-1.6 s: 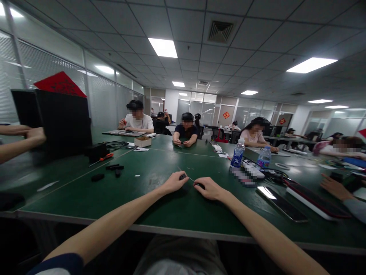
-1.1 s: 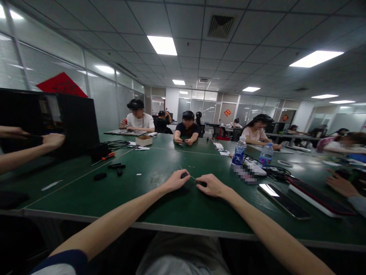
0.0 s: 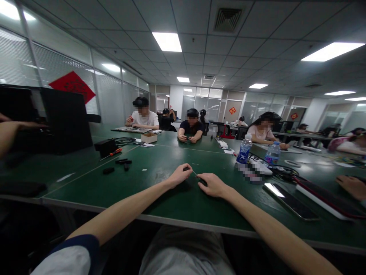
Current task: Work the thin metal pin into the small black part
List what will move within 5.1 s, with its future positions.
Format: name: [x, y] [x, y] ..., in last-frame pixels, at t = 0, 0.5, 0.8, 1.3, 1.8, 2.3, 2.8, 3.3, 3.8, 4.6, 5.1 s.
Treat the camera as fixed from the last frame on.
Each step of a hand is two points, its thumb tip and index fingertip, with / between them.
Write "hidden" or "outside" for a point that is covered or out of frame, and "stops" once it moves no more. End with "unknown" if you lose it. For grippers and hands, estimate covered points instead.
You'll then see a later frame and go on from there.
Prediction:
thin metal pin tool with black handle: [200, 179] [200, 179] [201, 179] [202, 178] [204, 177] [204, 175] [206, 175] [207, 177] [207, 178] [205, 182] [203, 179]
left hand: [193, 171]/[193, 172] [194, 170]/[193, 172] [194, 170]/[193, 172] [194, 171]/[193, 172] [194, 172]/[193, 173] [195, 172]/[193, 172] [196, 174]/[193, 172] [197, 176]/[193, 172] [197, 177]/[193, 172] [197, 175]/[193, 173] [196, 174]/[193, 173]
right hand: [200, 185]/[196, 177] [200, 185]/[197, 177] [201, 184]/[197, 177] [204, 184]/[198, 177] [206, 181]/[200, 176] [206, 178]/[201, 176] [205, 176]/[205, 179] [205, 178]/[205, 181] [204, 180]/[206, 181] [204, 184]/[207, 184] [201, 181]/[204, 184]

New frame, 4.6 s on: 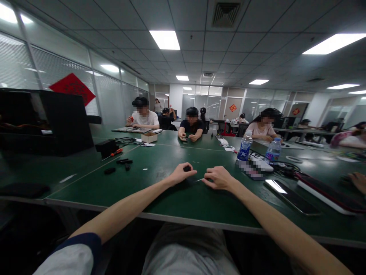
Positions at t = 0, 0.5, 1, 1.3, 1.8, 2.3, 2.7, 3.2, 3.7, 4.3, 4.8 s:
small black plastic part: [187, 169] [187, 168] [190, 173] [190, 173] [190, 173] [190, 176] stops
left hand: [197, 173]/[193, 171] [196, 172]/[193, 171] [197, 176]/[197, 174] [198, 175]/[197, 174] [197, 176]/[196, 175] [196, 179]/[194, 177] [196, 181]/[193, 179] [196, 179]/[192, 178] [196, 178]/[192, 177] [195, 178]/[191, 177] [194, 181]/[191, 179]

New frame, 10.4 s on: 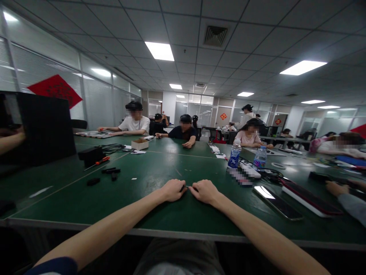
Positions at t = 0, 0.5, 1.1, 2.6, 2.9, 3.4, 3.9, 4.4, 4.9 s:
thin metal pin tool with black handle: [193, 188] [195, 190] [196, 185] [195, 186] [195, 185] [195, 185] [195, 185] [195, 186] [183, 199]
right hand: [191, 188]/[196, 192] [191, 192]/[195, 195] [194, 186]/[198, 189] [191, 187]/[196, 190] [191, 186]/[196, 190] [192, 186]/[197, 190] [192, 186]/[196, 190] [192, 188]/[196, 191] [183, 202]/[187, 203]

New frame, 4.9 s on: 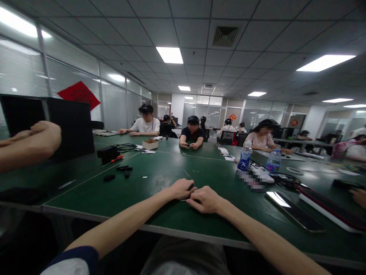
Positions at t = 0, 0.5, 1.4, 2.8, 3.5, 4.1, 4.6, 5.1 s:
thin metal pin tool with black handle: [192, 199] [205, 186] [204, 187] [203, 187] [204, 189] [194, 204] [208, 184] [204, 187]
right hand: [192, 203]/[196, 204] [202, 187]/[205, 191] [201, 188]/[206, 192] [200, 188]/[205, 192] [201, 190]/[206, 194] [193, 206]/[198, 206] [204, 185]/[210, 190] [201, 188]/[206, 193]

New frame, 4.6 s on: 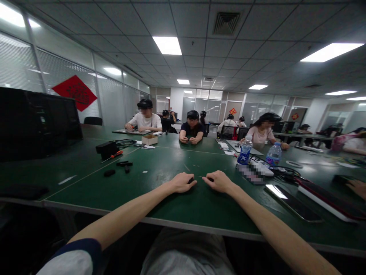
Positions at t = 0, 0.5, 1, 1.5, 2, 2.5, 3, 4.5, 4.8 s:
thin metal pin tool with black handle: [208, 178] [204, 181] [203, 181] [201, 185] [205, 181] stops
right hand: [204, 179]/[210, 184] [201, 182]/[206, 187] [200, 183]/[205, 186] [197, 187]/[199, 189] [201, 183]/[206, 186] stops

